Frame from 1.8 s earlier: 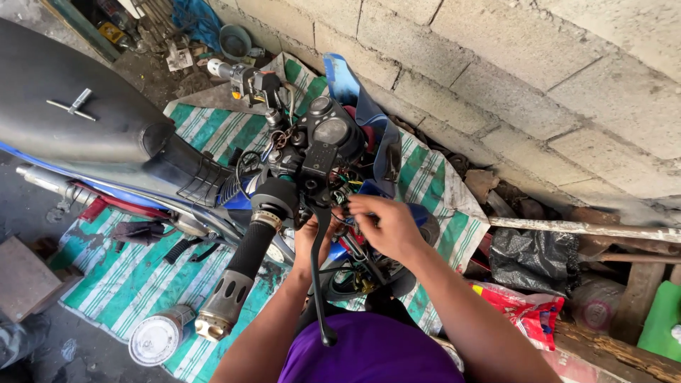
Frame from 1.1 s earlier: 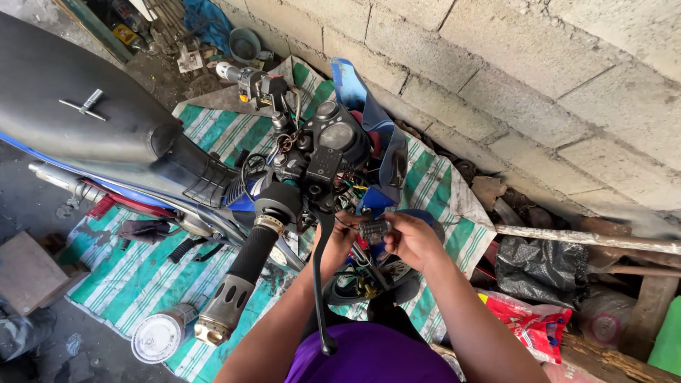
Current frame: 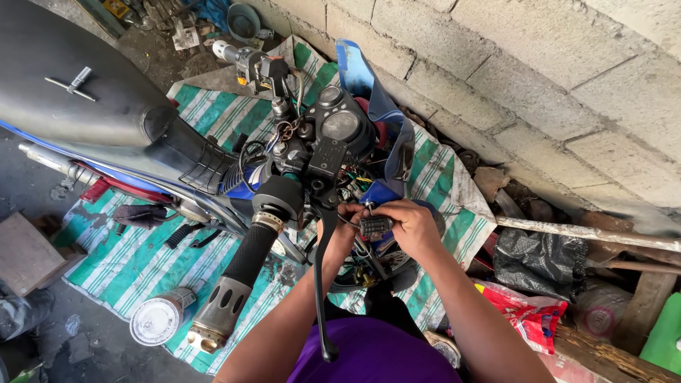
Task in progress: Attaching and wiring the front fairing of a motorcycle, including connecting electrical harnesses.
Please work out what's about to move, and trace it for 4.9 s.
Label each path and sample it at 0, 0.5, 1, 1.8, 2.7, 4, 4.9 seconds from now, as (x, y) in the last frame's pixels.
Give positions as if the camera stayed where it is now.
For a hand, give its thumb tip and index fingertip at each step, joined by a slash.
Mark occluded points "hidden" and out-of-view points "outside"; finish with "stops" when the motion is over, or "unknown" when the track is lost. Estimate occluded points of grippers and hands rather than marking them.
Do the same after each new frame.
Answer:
small silver wrench: (379, 212) (394, 215) (370, 207) (387, 216) (369, 219) (371, 214) (381, 211)
left hand: (367, 210)/(361, 209) (372, 209)/(373, 206) (370, 211)/(363, 204) (353, 223)/(351, 223) (322, 228)/(345, 214) (365, 216)/(355, 211) (367, 212)/(358, 210)
right hand: (394, 213)/(373, 207) (394, 216)/(405, 203) (370, 203)/(371, 198) (395, 221)/(390, 214) (368, 222)/(359, 211) (385, 218)/(369, 211) (389, 205)/(390, 201)

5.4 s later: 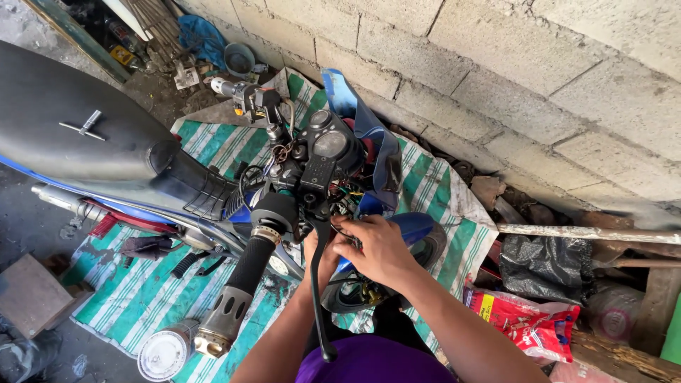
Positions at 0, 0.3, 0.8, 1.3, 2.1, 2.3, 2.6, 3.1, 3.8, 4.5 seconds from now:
small silver wrench: (346, 231) (374, 224) (378, 227) (378, 226) (374, 223) (373, 223) (379, 225) (360, 218) (378, 220) (378, 227)
left hand: (347, 228)/(344, 221) (346, 236)/(345, 235) (353, 242)/(352, 247) (356, 237)/(359, 237) (361, 224)/(361, 219) (363, 222)/(364, 220) (364, 221)/(367, 224) (360, 225)/(353, 218) (349, 238)/(348, 241) (353, 235)/(355, 237)
right hand: (335, 246)/(340, 226) (362, 233)/(363, 219) (383, 236)/(374, 229) (388, 226)/(380, 219) (390, 224)/(371, 218) (391, 224)/(372, 217) (383, 225)/(390, 221) (366, 219)/(362, 211) (386, 221)/(381, 217) (385, 226)/(376, 227)

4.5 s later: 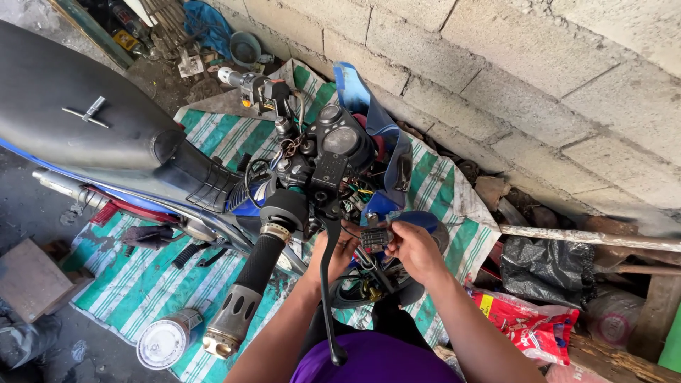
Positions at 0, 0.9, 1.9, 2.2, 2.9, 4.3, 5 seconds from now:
small silver wrench: (385, 226) (382, 219) (381, 224) (388, 225) (353, 225) (379, 220) (380, 220)
left hand: (360, 234)/(362, 235) (371, 220)/(370, 216) (372, 219)/(372, 219) (373, 218)/(372, 218) (356, 227)/(353, 221) (365, 230)/(365, 229) (372, 218)/(372, 216)
right hand: (392, 225)/(382, 226) (399, 224)/(382, 214) (392, 224)/(378, 215) (391, 226)/(392, 218) (347, 231)/(347, 221) (387, 222)/(382, 220) (395, 227)/(379, 218)

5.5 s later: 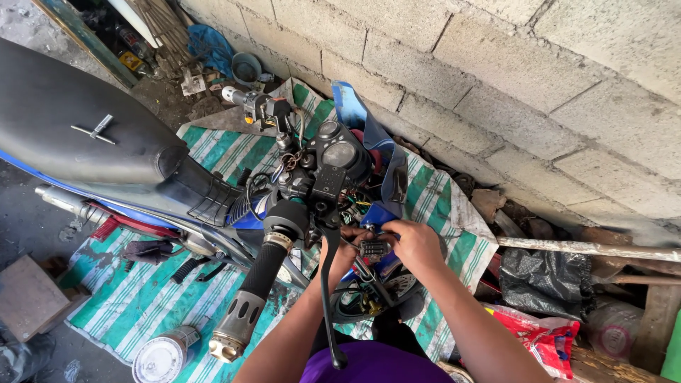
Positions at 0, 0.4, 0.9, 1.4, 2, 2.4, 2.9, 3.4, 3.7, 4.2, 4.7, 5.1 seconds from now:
small silver wrench: (383, 235) (386, 235) (371, 232) (377, 230) (383, 229) (382, 224) (382, 226) (377, 229) (376, 229) (384, 229) (371, 226) (374, 227)
left hand: (372, 230)/(372, 230) (377, 230)/(372, 229) (371, 234)/(361, 223) (354, 239)/(353, 229) (361, 246)/(359, 244) (356, 240)/(367, 231) (368, 227)/(365, 222) (368, 227)/(367, 224) (368, 225)/(366, 225) (373, 224)/(368, 224) (371, 227)/(366, 225) (358, 232)/(354, 229)
right hand: (387, 237)/(381, 229) (387, 233)/(391, 237) (373, 237)/(376, 222) (355, 252)/(355, 230) (388, 227)/(381, 227) (390, 222)/(381, 222) (391, 229)/(381, 223) (399, 235)/(375, 228) (399, 233)/(371, 226) (387, 230)/(388, 224) (373, 224)/(373, 221) (353, 235)/(355, 225)

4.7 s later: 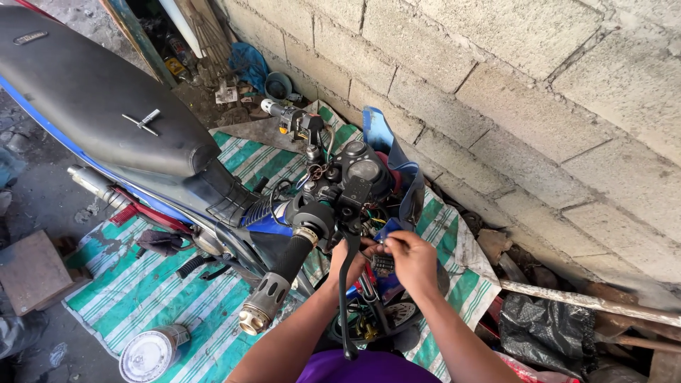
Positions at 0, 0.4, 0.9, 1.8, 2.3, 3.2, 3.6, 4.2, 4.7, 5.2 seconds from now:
small silver wrench: (384, 244) (387, 245) (391, 247) (395, 250) (394, 249) (406, 249) (397, 250) (390, 248) (388, 249) (398, 255)
left hand: (384, 245)/(379, 243) (371, 248)/(367, 245) (366, 255)/(362, 264) (366, 258)/(371, 256) (368, 254)/(367, 259) (380, 249)/(382, 244) (382, 246)/(379, 244) stops
right hand: (386, 242)/(386, 239) (366, 249)/(370, 240) (391, 252)/(389, 243) (397, 253)/(391, 251) (392, 252)/(387, 250) (430, 237)/(425, 244) (405, 259)/(400, 249) (405, 253)/(387, 246) (402, 252)/(389, 245) (397, 252)/(405, 253)

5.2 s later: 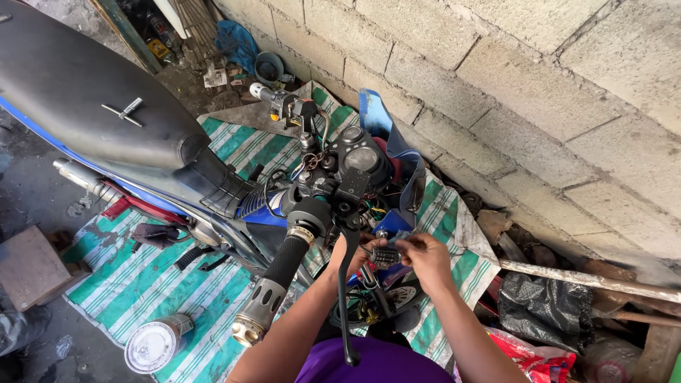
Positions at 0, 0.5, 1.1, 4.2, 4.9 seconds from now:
small silver wrench: (398, 245) (379, 236) (396, 237) (391, 245) (385, 239)
left hand: (387, 237)/(379, 237) (379, 244)/(370, 234) (368, 250)/(365, 253) (246, 380)/outside (381, 237)/(374, 233)
right hand: (397, 242)/(405, 242) (383, 244)/(383, 232) (399, 244)/(394, 238) (402, 254)/(390, 243) (406, 248)/(385, 237)

